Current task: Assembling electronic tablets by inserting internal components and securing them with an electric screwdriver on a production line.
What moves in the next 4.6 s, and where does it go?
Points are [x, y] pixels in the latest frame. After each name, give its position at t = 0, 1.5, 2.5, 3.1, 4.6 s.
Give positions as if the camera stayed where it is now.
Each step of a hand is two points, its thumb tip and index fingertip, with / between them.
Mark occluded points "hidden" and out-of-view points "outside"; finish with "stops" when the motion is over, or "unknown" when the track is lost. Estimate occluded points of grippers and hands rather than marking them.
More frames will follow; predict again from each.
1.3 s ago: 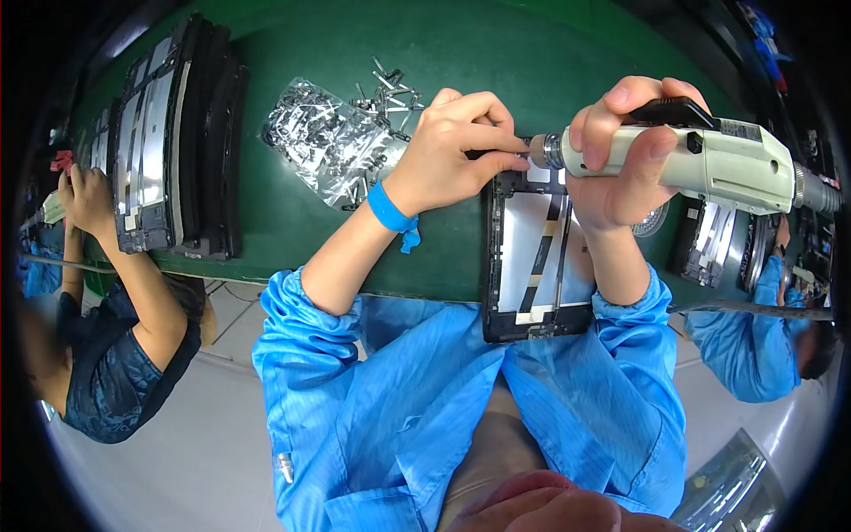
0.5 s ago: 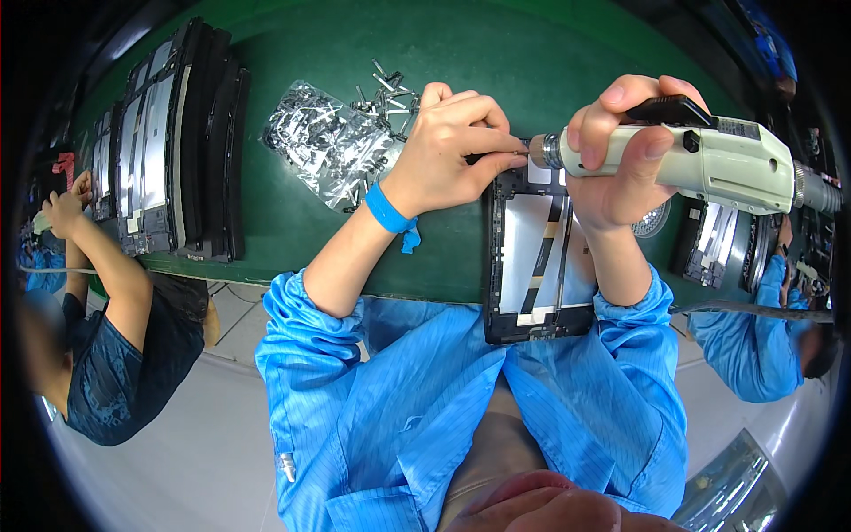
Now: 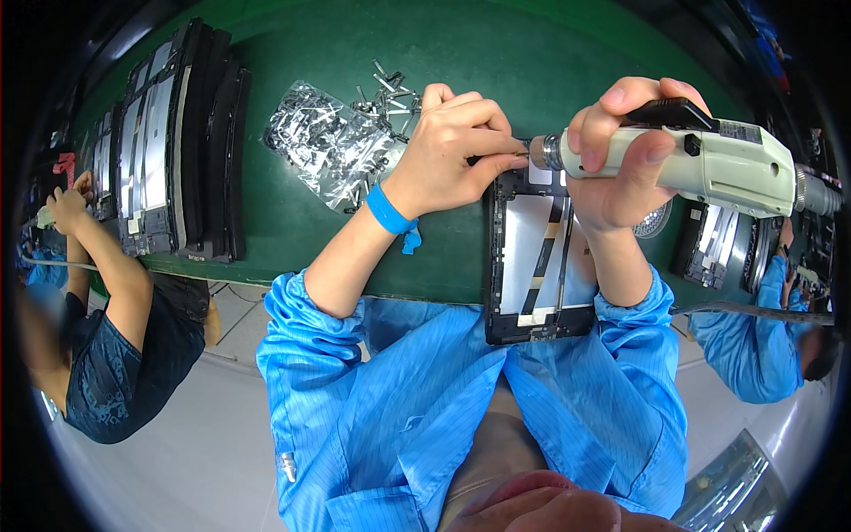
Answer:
pale green electric screwdriver: hidden [638, 127] [614, 123] [611, 131] [799, 207]
open black and silver tablet: [540, 245] [540, 245] [540, 245] [540, 245] [489, 224]
left hand: [509, 162]/[512, 154] [492, 136]/[496, 133] [492, 137]/[494, 133] [491, 137]/[495, 130] [417, 319]/[388, 248]

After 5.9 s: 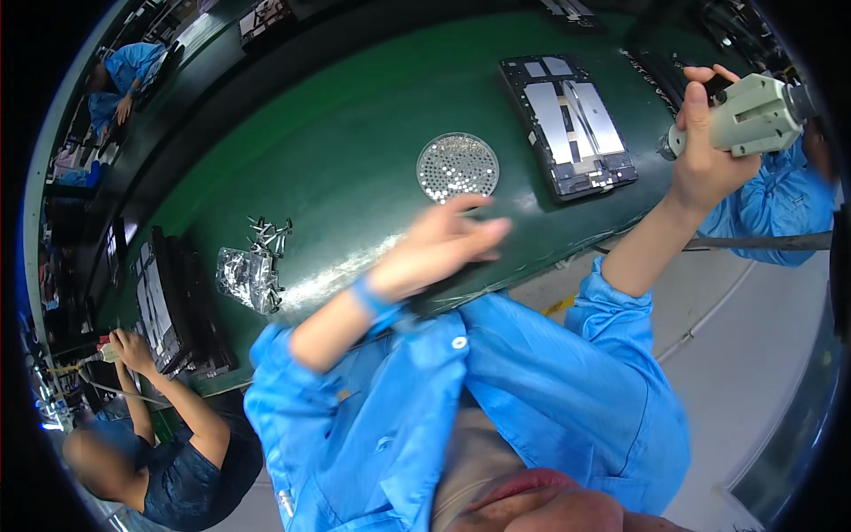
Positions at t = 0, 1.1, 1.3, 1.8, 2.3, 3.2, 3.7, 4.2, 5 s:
pale green electric screwdriver: [738, 120] [518, 101] [508, 110] [502, 110] [500, 114] [493, 118] [497, 112] [464, 113] [441, 101]
open black and silver tablet: [568, 124] [369, 246] stops
left hand: [500, 231]/[490, 207] [348, 319]/[334, 292] [359, 311]/[341, 295] [337, 285]/[336, 290] [338, 285]/[336, 290] [341, 284]/[339, 290] [340, 284]/[336, 291] [297, 238]/[288, 231] [298, 213]/[294, 214]
right hand: [692, 79]/[717, 67] [481, 101]/[495, 74] [472, 110]/[485, 83] [465, 114]/[481, 87] [463, 123]/[475, 88] [453, 128]/[471, 90] [461, 118]/[481, 77] [440, 112]/[449, 67] [411, 104]/[423, 60]

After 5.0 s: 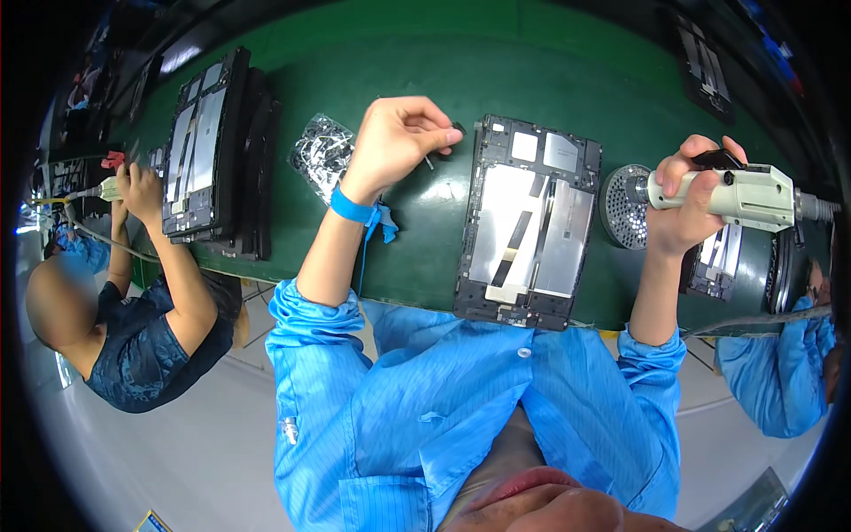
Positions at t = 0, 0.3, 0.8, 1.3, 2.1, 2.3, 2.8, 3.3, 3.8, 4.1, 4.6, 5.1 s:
pale green electric screwdriver: [725, 194] [724, 192] hidden hidden [606, 138] [577, 137] [572, 140] [567, 137] [551, 138] [547, 142] [591, 131] [792, 180]
open black and silver tablet: [529, 223] [529, 223] [529, 223] [529, 223] [529, 223] [529, 223] [529, 223] [529, 223] [529, 223] [529, 223] [529, 223] [513, 234]
small black and silver component: [456, 130] [475, 135] [502, 143] [488, 120] [500, 169] [501, 170] [504, 170] [504, 170] [502, 169] [501, 168] hidden hidden
left hand: [456, 134]/[449, 132] [457, 123]/[482, 115] [499, 146]/[494, 142] [483, 112]/[486, 105] [493, 167]/[494, 163] [492, 170]/[495, 165] [490, 169]/[497, 166] [489, 168]/[497, 166] [485, 168]/[494, 166] [486, 164]/[494, 161] [462, 238]/[453, 223] [442, 297]/[434, 253]

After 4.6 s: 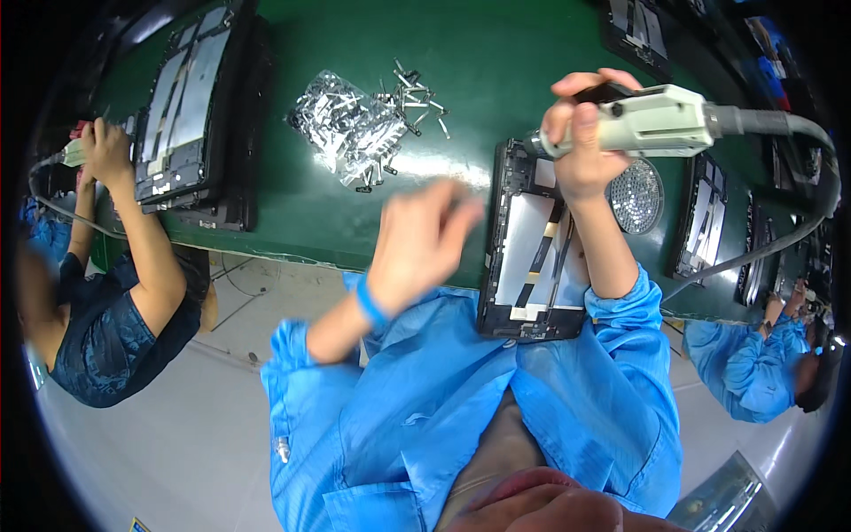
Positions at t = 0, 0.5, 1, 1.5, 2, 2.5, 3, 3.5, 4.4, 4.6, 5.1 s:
pale green electric screwdriver: [632, 124] [789, 193] [798, 225] [803, 220] [807, 262] [735, 220] [713, 220] [710, 220] [709, 209] [705, 204] [702, 214]
open black and silver tablet: [537, 242] [523, 210] [171, 100] [166, 80] [190, 87] stops
open black and silver tablet: [637, 31] [637, 31] [637, 31] [637, 31] [598, 0] [613, 43] [547, 205] [550, 207] [537, 205] stops
left hand: [474, 212]/[463, 197] [454, 272]/[440, 227] [97, 184]/[107, 162] [100, 156]/[92, 150] [586, 9]/outside [588, 9]/[581, 9] [488, 271]/[456, 214] [486, 260]/[466, 206] [481, 256]/[465, 210] stops
right hand: [572, 100]/[603, 67] [807, 173]/[808, 150] [820, 216]/[823, 199] [822, 208]/[826, 195] [822, 242]/[829, 229] [710, 194]/[731, 181] [689, 196]/[712, 185] [686, 195]/[708, 182] [672, 196]/[697, 172] [665, 185]/[693, 166] [652, 204]/[680, 179]

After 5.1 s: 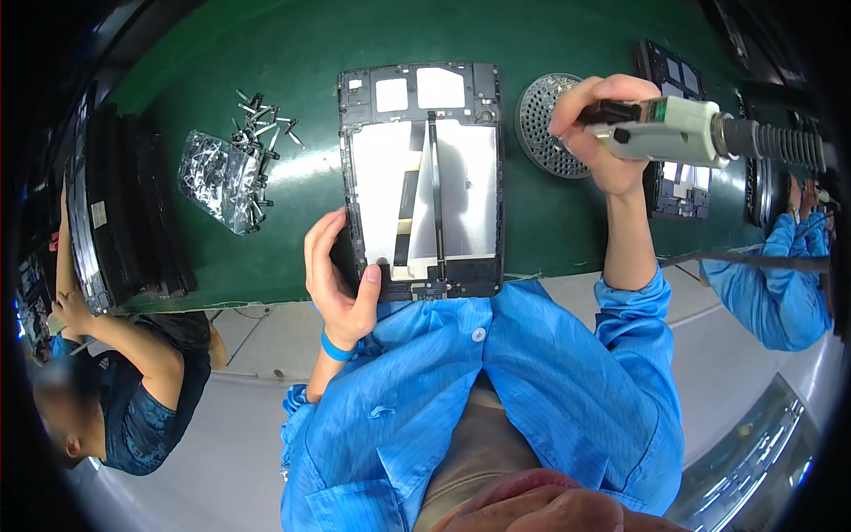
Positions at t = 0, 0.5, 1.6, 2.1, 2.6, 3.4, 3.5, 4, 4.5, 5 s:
pale green electric screwdriver: [654, 133] [657, 137] [684, 127] [683, 109] [655, 40] [672, 3] outside outside outside [404, 22]
small black and silver component: hidden hidden hidden [296, 128] [347, 92] [351, 79] [349, 79] [351, 74] [360, 76] [372, 109]
left hand: [375, 263]/[341, 217] [372, 263]/[340, 215] [299, 177]/[292, 161] [287, 123]/[293, 116] [335, 96]/[339, 92] [339, 91]/[345, 76] [331, 91]/[341, 76] [342, 75]/[341, 68] [353, 76]/[353, 71] [360, 110]/[362, 106]
right hand: [569, 138]/[599, 88] [582, 117]/[624, 74] [645, 111]/[669, 49] [637, 91]/[661, 20] [610, 4]/outside unknown

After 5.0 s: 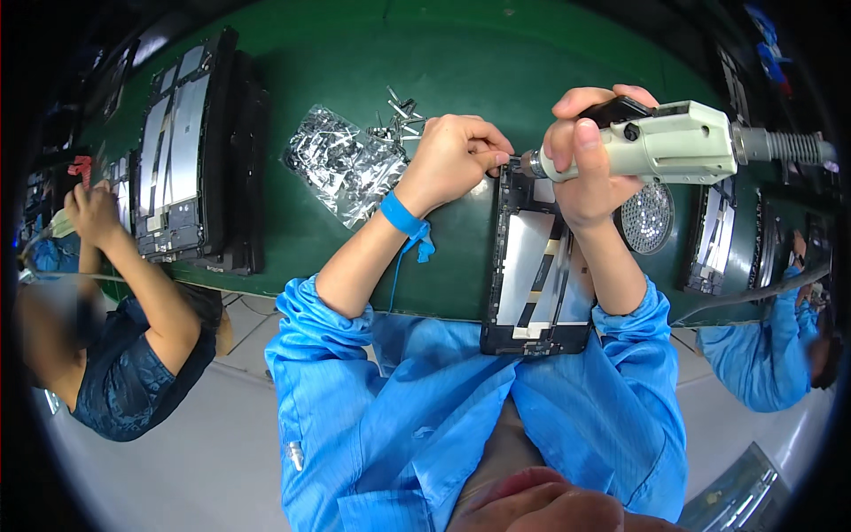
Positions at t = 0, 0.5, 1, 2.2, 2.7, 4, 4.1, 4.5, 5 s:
pale green electric screwdriver: [644, 146] [623, 147] hidden [678, 128] [787, 174] [828, 331] [824, 325] [828, 317] [772, 254]
open black and silver tablet: [539, 259] [539, 259] [539, 259] [539, 259] [474, 251] [180, 156] stops
open black and silver tablet: hidden hidden hidden hidden hidden [702, 54] [702, 63] [691, 47] [560, 203]
left hand: [502, 155]/[506, 152] [503, 155]/[507, 152] [503, 154]/[508, 153] [483, 286]/[462, 236] [391, 332]/[367, 270] [695, 65]/[660, 54] [702, 82]/[667, 64] [691, 57]/[684, 54] [425, 247]/[438, 216]

